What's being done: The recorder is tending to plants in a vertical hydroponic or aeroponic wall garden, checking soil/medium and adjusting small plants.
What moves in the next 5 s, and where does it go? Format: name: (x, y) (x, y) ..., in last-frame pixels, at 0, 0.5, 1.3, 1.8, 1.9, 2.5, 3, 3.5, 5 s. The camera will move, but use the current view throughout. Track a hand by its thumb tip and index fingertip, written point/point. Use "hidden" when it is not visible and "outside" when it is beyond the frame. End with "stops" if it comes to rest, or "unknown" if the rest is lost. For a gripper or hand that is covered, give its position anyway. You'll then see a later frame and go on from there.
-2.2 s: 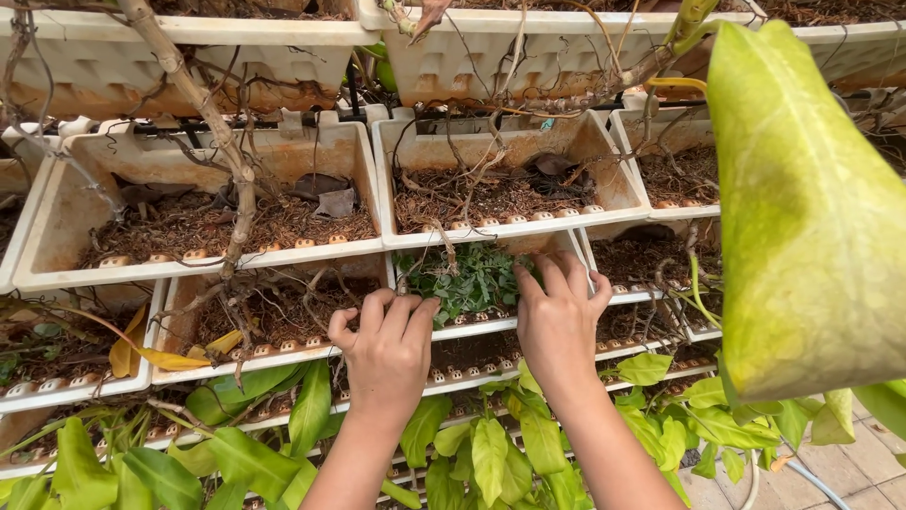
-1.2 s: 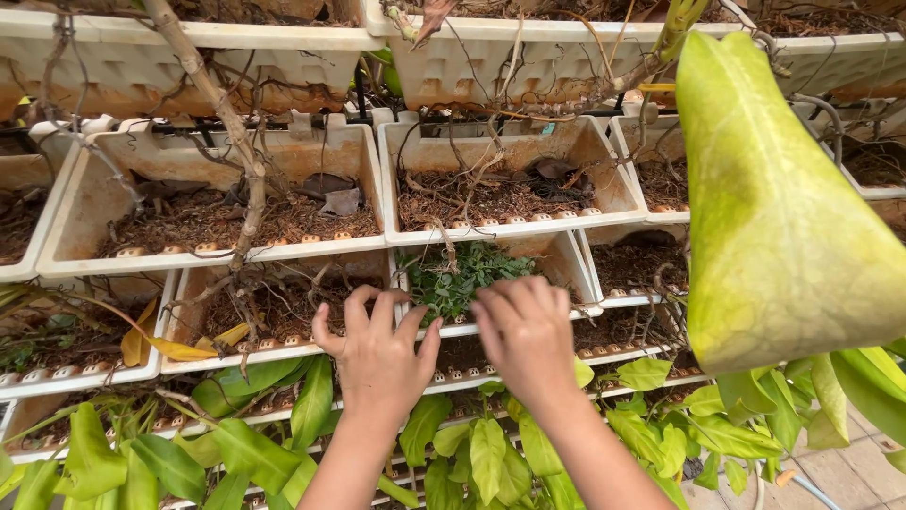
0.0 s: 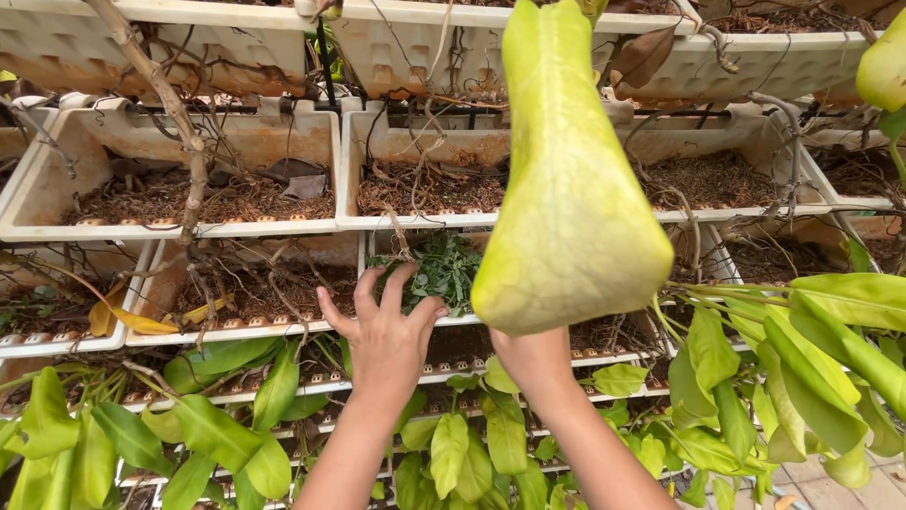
bunch of small dark green leafy cuttings: (442, 272) (445, 272) (448, 273) (430, 270) (433, 271) (440, 272) (453, 269) (466, 265) (457, 269)
left hand: (441, 318)/(437, 315) (437, 314)/(435, 312) (417, 320)/(415, 319) (400, 323)/(409, 319) (403, 323)/(413, 316) (422, 325)/(430, 312) (441, 307)/(430, 284) (489, 307)/(487, 303) (450, 306)/(442, 302)
right hand: (493, 301)/(496, 285) (542, 271)/(547, 256) (431, 325)/(442, 323) (421, 323)/(433, 321) (421, 323)/(435, 318) (434, 327)/(443, 314) (495, 312)/(496, 296) (508, 307)/(507, 296) (477, 294)/(475, 273)

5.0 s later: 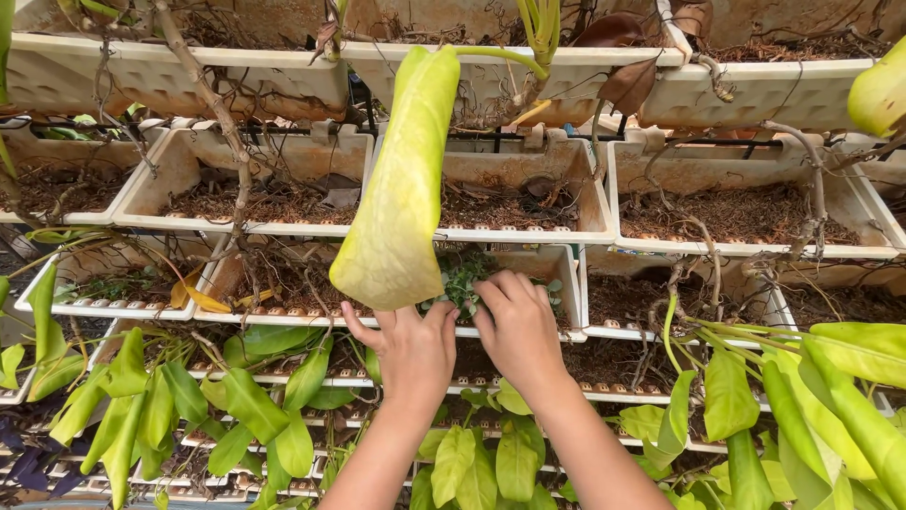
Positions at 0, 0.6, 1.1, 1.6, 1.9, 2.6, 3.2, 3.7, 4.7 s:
bunch of small dark green leafy cuttings: (462, 282) (480, 286) (472, 284) (480, 281) (470, 277) (470, 288) (475, 299) (487, 293) (489, 287)
left hand: (451, 317)/(445, 312) (445, 309)/(422, 290) (450, 306)/(436, 299) (455, 307)/(454, 297) (462, 312)/(464, 300) (436, 306)/(432, 297) (397, 296)/(381, 267) (485, 302)/(487, 280) (454, 290)/(459, 282)
right hand: (477, 309)/(478, 288) (565, 300)/(549, 261) (520, 314)/(510, 292) (544, 284)/(529, 256) (489, 309)/(490, 290) (517, 285)/(523, 280) (530, 284)/(533, 279) (537, 284)/(538, 275) (548, 269)/(538, 255)

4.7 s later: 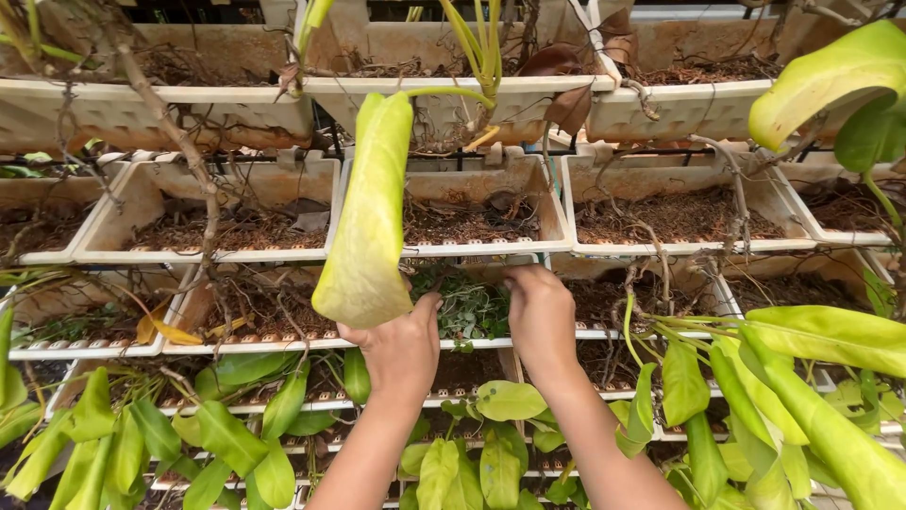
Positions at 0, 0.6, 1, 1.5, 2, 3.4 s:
left hand: (432, 309)/(436, 301) (440, 320)/(446, 311) (447, 318)/(450, 306) (454, 335)/(455, 316) (439, 333)/(437, 312) (441, 324)/(440, 300)
right hand: (517, 283)/(507, 271) (524, 288)/(526, 278) (481, 313)/(474, 295) (520, 310)/(508, 287) (515, 321)/(501, 314) (471, 322)/(479, 307)

